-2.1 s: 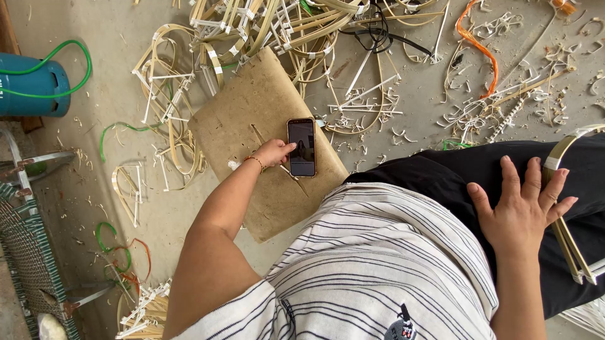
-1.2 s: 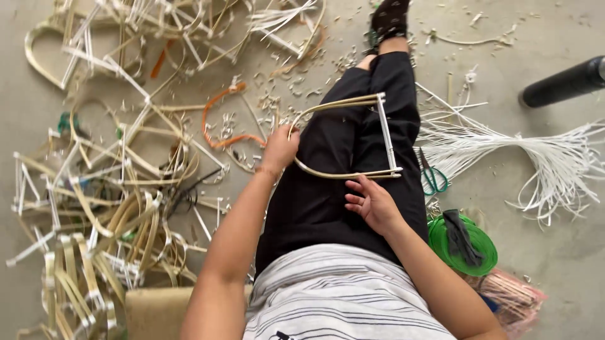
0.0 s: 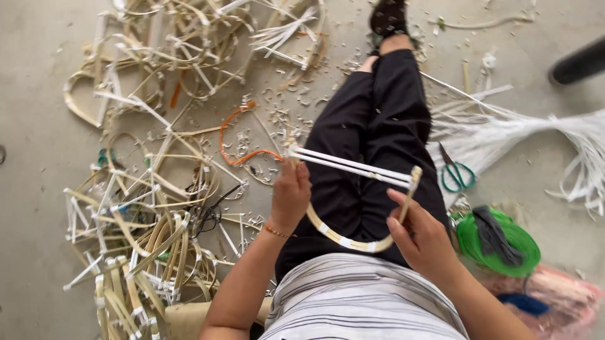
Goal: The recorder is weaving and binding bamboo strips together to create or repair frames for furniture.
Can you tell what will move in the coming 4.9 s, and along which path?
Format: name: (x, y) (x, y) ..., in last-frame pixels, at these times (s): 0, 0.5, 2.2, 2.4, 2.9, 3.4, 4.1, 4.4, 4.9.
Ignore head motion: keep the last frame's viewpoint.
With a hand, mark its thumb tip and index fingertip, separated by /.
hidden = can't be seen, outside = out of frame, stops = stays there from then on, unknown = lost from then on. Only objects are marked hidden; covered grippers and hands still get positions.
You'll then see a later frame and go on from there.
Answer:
U-shaped bamboo frame with white crossbars: (350, 198) (370, 212) hidden hidden hidden (385, 162) (355, 182) (367, 188) (414, 187)
green-handled scissors: (454, 170) (454, 170) (454, 170) (454, 170) (454, 170) (454, 170) (454, 170) (476, 178) (475, 196)
left hand: (303, 166)/(298, 160) (330, 203)/(319, 172) (265, 289)/(245, 294) (268, 287)/(244, 295) (262, 295)/(252, 295) (247, 292)/(243, 294) (323, 170)/(322, 155) (334, 177)/(330, 157) (399, 177)/(401, 156)
right hand: (393, 222)/(395, 193) (402, 211)/(399, 188) unknown

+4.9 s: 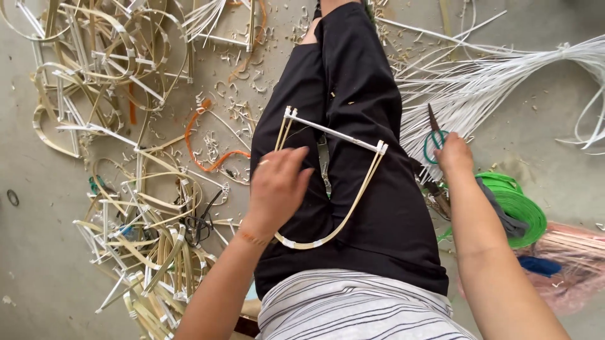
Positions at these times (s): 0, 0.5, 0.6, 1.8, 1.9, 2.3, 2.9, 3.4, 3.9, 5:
U-shaped bamboo frame with white crossbars: (326, 179) (335, 150) (333, 180) (262, 239) (265, 239) (265, 235) (280, 224) (246, 219) (247, 235) (233, 257)
green-handled scissors: (436, 137) (443, 157) (419, 192) (269, 301) (354, 201) (315, 309) stops
left hand: (310, 170)/(303, 149) (296, 108)/(297, 106) (273, 122)/(279, 119) (285, 207)/(269, 212) (292, 216)/(276, 216) (287, 215)/(298, 219) (304, 212)/(301, 199) (296, 214)/(286, 208) (301, 224)/(283, 213) (284, 244)/(264, 237)
right hand: (435, 151)/(450, 139) (423, 148)/(431, 149) (406, 164)/(404, 151) (379, 142)/(390, 138) (401, 131)/(421, 129) (407, 112)/(412, 107) (327, 180)/(323, 177) (311, 200)/(309, 199) (308, 228)/(300, 216) (291, 250)/(286, 237)

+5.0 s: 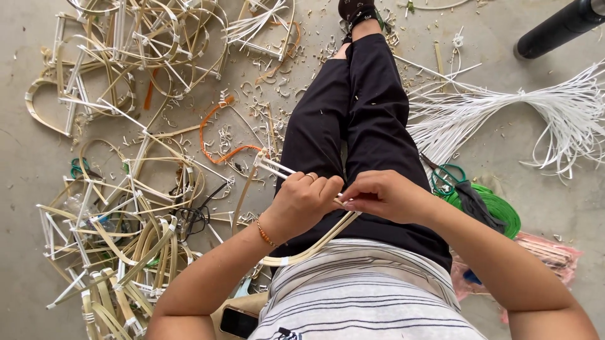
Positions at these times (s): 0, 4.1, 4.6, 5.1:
U-shaped bamboo frame with white crossbars: (293, 212) (356, 144) (364, 177) (351, 186)
right hand: (349, 210)/(343, 200) (352, 160)/(344, 149) (346, 156)/(335, 155) (370, 199)/(354, 194)

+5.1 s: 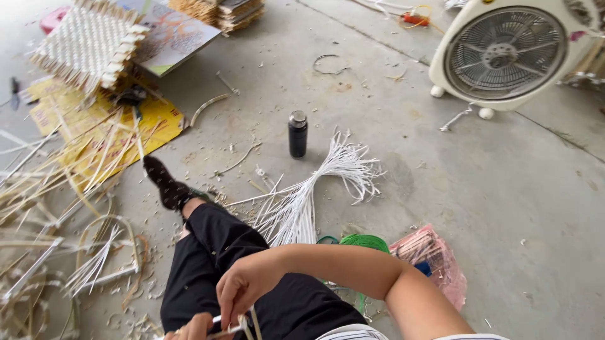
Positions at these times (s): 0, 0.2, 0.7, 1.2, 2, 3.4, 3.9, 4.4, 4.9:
U-shaped bamboo frame with white crossbars: (236, 329) outside outside outside outside outside outside outside outside
left hand: (233, 319)/(205, 324) (239, 326)/(234, 322) (236, 305)/(232, 314) (245, 308)/(242, 311) (253, 320)/(220, 314) (252, 332)/(234, 323) (228, 309)/(228, 309) (242, 309)/(226, 329) (253, 321)/(227, 332)
right hand: (240, 324)/(227, 331) (245, 314)/(240, 311) (244, 306)/(241, 292) (253, 336)/(256, 324) (254, 314)/(248, 317) (255, 307)/(244, 310) outside (241, 289)/(228, 288) (262, 303)/(258, 299)

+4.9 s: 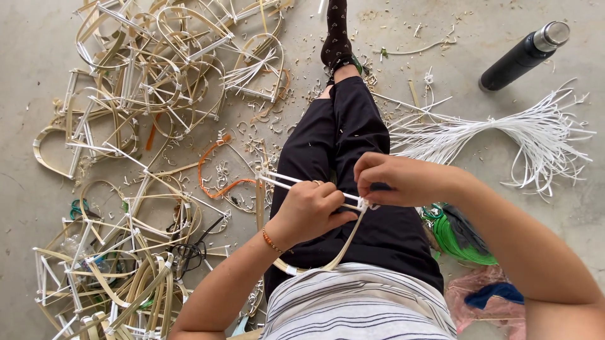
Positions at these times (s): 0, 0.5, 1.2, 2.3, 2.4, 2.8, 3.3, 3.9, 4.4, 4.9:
U-shaped bamboo frame with white crossbars: (307, 222) (307, 221) (304, 220) (309, 220) (308, 220) (309, 221) (306, 203) (321, 203) (311, 217) (307, 220)
left hand: (354, 215)/(328, 207) (348, 204)/(341, 203) (352, 200)/(327, 201) (357, 210)/(339, 207) (355, 207)/(337, 205) (354, 205)/(341, 201) (359, 231)/(348, 229) (357, 187)/(369, 168) (341, 186)/(346, 182) (342, 179)/(346, 167)
right hand: (370, 207)/(369, 200) (339, 231)/(342, 222) (362, 205)/(358, 193) (385, 211)/(391, 207) (381, 238)/(388, 233) (366, 218)/(359, 188) (361, 223)/(367, 219) (381, 216)/(383, 209) (417, 184)/(411, 162) (356, 182)/(349, 179)

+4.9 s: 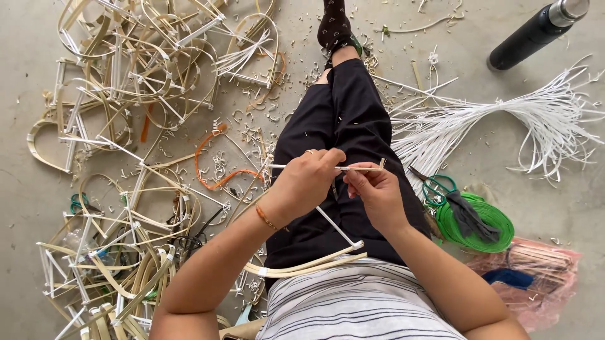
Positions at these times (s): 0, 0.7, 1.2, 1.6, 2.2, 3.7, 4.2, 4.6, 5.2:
U-shaped bamboo frame with white crossbars: (302, 215) (289, 220) (285, 228) (286, 224) (283, 226) (288, 223) (289, 222) (288, 222) (290, 226)
curly white binding strip: hidden hidden (341, 187) (341, 194) (334, 208) (357, 176) (354, 203) (358, 196) hidden
left hand: (337, 173)/(340, 160) (336, 193)/(331, 193) (322, 189)/(324, 178) (331, 191)/(329, 187) (324, 198)/(327, 187) (330, 199)/(332, 193) (319, 191)/(334, 180) (335, 204)/(339, 200) (333, 197)/(327, 200)
right hand: (353, 174)/(346, 170) (346, 188)/(348, 183) (348, 190)/(347, 194) (348, 212)/(346, 217) (333, 228)/(334, 233) (381, 166)/(378, 171) (371, 217)/(372, 222) (377, 183)/(371, 173) (346, 201)/(344, 193)

